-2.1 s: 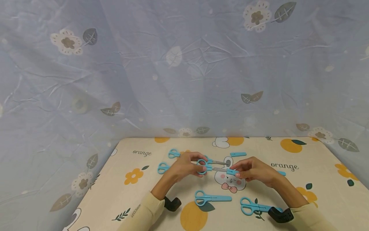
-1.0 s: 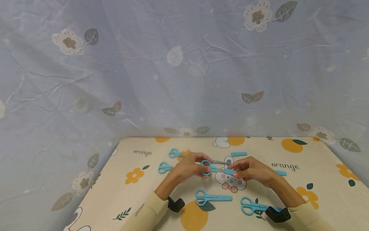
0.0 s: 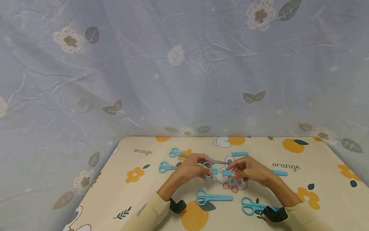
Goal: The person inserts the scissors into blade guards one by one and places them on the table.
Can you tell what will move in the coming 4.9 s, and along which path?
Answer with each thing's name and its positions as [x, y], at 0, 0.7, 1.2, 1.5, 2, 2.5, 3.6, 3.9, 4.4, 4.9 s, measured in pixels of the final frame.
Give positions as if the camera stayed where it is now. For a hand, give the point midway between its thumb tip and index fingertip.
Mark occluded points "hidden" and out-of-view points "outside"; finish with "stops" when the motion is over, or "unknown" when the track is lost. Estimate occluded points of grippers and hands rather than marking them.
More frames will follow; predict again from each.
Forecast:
blue-handled scissors: [215, 171] [215, 171] [216, 172] [216, 172] [216, 173] [216, 174] [216, 180] [216, 181] stops
blue blade guard: [229, 173] [228, 174] [227, 174] [225, 174] [224, 175] [225, 176] [226, 180] stops
left hand: [212, 168] [213, 169] [214, 170] [215, 170] [214, 171] [214, 172] [212, 177] [211, 178] stops
right hand: [228, 172] [227, 172] [226, 173] [225, 172] [224, 174] [224, 174] [226, 178] [227, 179] stops

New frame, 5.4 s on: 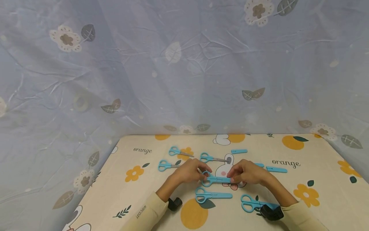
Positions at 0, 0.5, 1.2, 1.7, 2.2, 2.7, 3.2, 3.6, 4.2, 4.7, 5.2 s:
left hand: [208, 175] [206, 175] [205, 175] [205, 175] [203, 173] [200, 172] [196, 169] [194, 166] [183, 161] [175, 159] [169, 159]
right hand: [228, 179] [228, 179] [231, 180] [231, 180] [231, 179] [234, 179] [237, 175] [242, 170] [257, 167] [265, 168] [272, 169]

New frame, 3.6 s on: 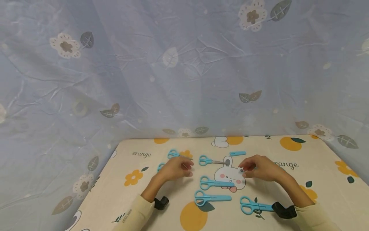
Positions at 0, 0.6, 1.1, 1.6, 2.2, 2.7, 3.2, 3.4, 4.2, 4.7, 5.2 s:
left hand: [192, 169] [182, 163] [174, 162] [168, 162] [166, 164] [165, 166] [165, 168] [165, 169] [166, 173] [166, 171] [164, 165]
right hand: [240, 172] [255, 169] [264, 170] [271, 170] [272, 170] [271, 170] [272, 170] [272, 170] [272, 171] [271, 169] [270, 169]

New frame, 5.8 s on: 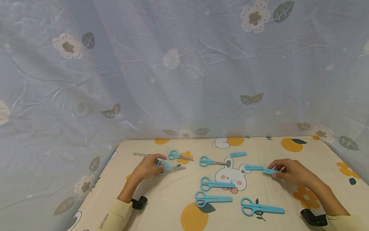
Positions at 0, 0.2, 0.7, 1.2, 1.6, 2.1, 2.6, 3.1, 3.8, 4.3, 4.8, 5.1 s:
blue-handled scissors: [167, 167] [167, 167] [169, 166] [171, 165] [177, 165] [181, 164] [185, 163] [188, 163] [192, 163] [195, 163] [199, 163] [202, 163]
blue blade guard: [271, 171] [271, 173] [271, 174] [269, 174] [264, 173] [256, 172] [252, 170] [247, 170] [241, 170] [237, 170] [232, 168] [231, 167]
left hand: [166, 163] [166, 164] [166, 162] [167, 161] [173, 161] [176, 161] [180, 161] [184, 160] [188, 160] [192, 161] [195, 160] [197, 160]
right hand: [269, 172] [269, 173] [269, 173] [267, 173] [262, 173] [256, 172] [252, 170] [247, 171] [240, 170] [236, 169] [232, 168] [231, 167]

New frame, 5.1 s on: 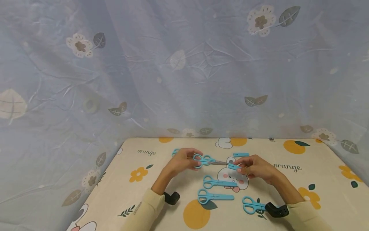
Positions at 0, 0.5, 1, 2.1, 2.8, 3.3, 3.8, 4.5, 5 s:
blue-handled scissors: [206, 162] [208, 161] [208, 161] [214, 162] [216, 162] [217, 163] stops
left hand: [201, 159] [203, 159] [203, 158] [210, 159] [212, 157] [213, 160] [214, 161] [215, 163] [216, 164]

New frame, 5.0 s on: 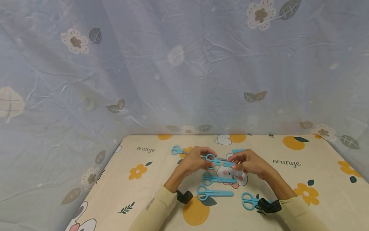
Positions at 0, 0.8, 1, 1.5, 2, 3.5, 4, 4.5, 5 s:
right hand: [229, 164] [229, 166] [228, 166] [227, 166] [228, 164] [229, 165] [230, 166] [232, 168] [234, 170]

